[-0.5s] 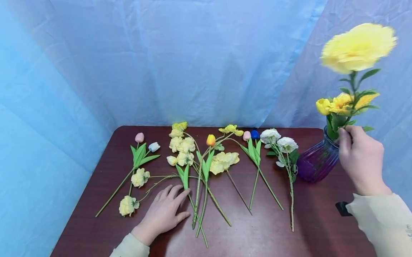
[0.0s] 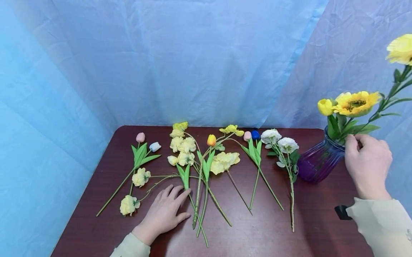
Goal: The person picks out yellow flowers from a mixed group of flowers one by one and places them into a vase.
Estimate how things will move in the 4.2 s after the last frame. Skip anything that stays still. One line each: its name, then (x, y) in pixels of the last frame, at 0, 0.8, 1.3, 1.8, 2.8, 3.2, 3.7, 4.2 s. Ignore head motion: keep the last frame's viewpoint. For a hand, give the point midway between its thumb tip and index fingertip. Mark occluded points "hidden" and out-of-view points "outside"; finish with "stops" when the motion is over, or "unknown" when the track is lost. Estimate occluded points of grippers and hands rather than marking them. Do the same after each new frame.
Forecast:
yellow carnation with leafy stem: (399, 77) (395, 90) (384, 121) (393, 141) stops
right hand: (353, 141) (358, 147) (359, 144) (322, 161) (213, 190) (209, 192) (210, 191) (216, 189)

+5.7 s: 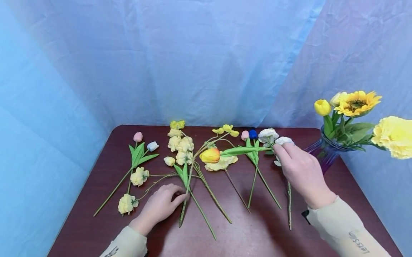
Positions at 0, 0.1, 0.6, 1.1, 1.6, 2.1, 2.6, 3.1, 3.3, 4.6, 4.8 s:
orange-yellow tulip: (239, 151) (243, 152) (271, 141) (337, 107) (353, 101) (348, 109) (345, 134) stops
large pale yellow ruffled flower: (224, 166) (224, 166) (224, 166) (224, 166) (224, 166) (224, 166) (224, 166) (224, 166) (224, 166) (222, 158) (225, 148)
left hand: (187, 194) (184, 195) (181, 202) stops
right hand: (280, 148) (285, 146) (314, 132) (335, 122) (341, 130) (342, 137) (331, 147) (272, 156) (258, 161) (233, 171) (238, 161)

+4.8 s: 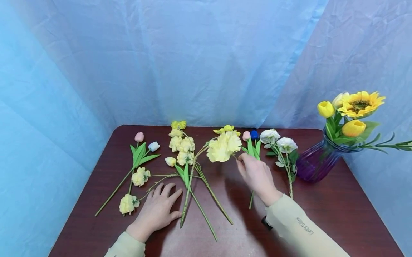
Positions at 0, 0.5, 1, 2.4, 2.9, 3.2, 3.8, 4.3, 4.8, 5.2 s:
large pale yellow ruffled flower: (226, 148) (245, 138) (260, 128) (357, 99) (350, 104) (347, 107) (339, 114) (333, 123) (334, 132) (334, 132)
branching yellow poppy stem: (195, 157) (195, 157) (195, 157) (195, 157) (195, 157) (195, 157) (195, 157) (195, 157) (201, 157) (217, 153)
right hand: (239, 162) (272, 143) (288, 130) (348, 120) unknown

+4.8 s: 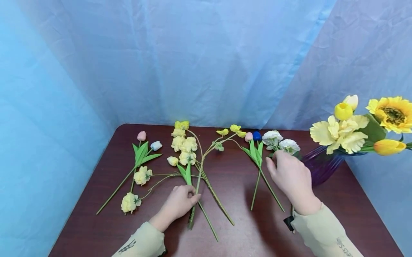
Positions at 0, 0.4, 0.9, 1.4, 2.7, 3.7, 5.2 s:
branching yellow poppy stem: (203, 157) (220, 154) (220, 160) (220, 160) (234, 145) (267, 133) (363, 106)
left hand: (200, 197) (227, 193) (224, 197) (205, 201) (199, 207) (198, 207) unknown
right hand: (273, 162) (261, 169) (250, 174) (236, 169) (238, 153) (296, 145) (356, 121)

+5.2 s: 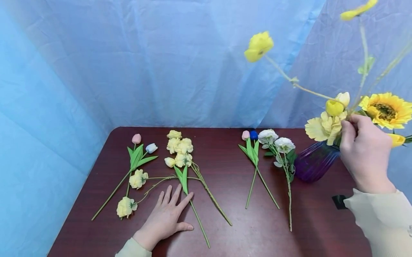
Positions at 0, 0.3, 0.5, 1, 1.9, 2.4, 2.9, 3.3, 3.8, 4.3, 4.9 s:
branching yellow poppy stem: (354, 104) (363, 104) (364, 107) (357, 117) (349, 116) stops
cream tulip: (183, 178) (183, 178) (183, 178) (183, 178) (183, 178) (183, 178) (186, 179) (193, 167) (227, 144) (267, 145) (284, 146)
right hand: (348, 119) (358, 121) (359, 125) (360, 128) (250, 158) (204, 195) (202, 196) (218, 181) (257, 156) (306, 151) (319, 147)

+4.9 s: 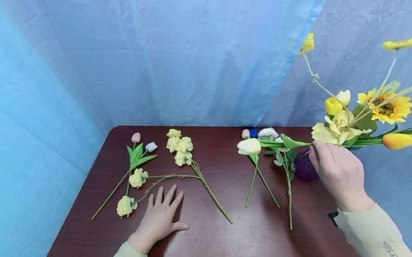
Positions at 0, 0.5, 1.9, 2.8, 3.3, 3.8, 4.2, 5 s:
cream tulip: (283, 144) (363, 102) (353, 130) stops
pale yellow rose spray: (183, 159) (183, 159) (183, 159) (183, 159) (181, 155) (190, 135) (210, 129) (224, 136)
right hand: (319, 145) (351, 130) (254, 174) (208, 186) (207, 180) (228, 161) (274, 143) (299, 139)

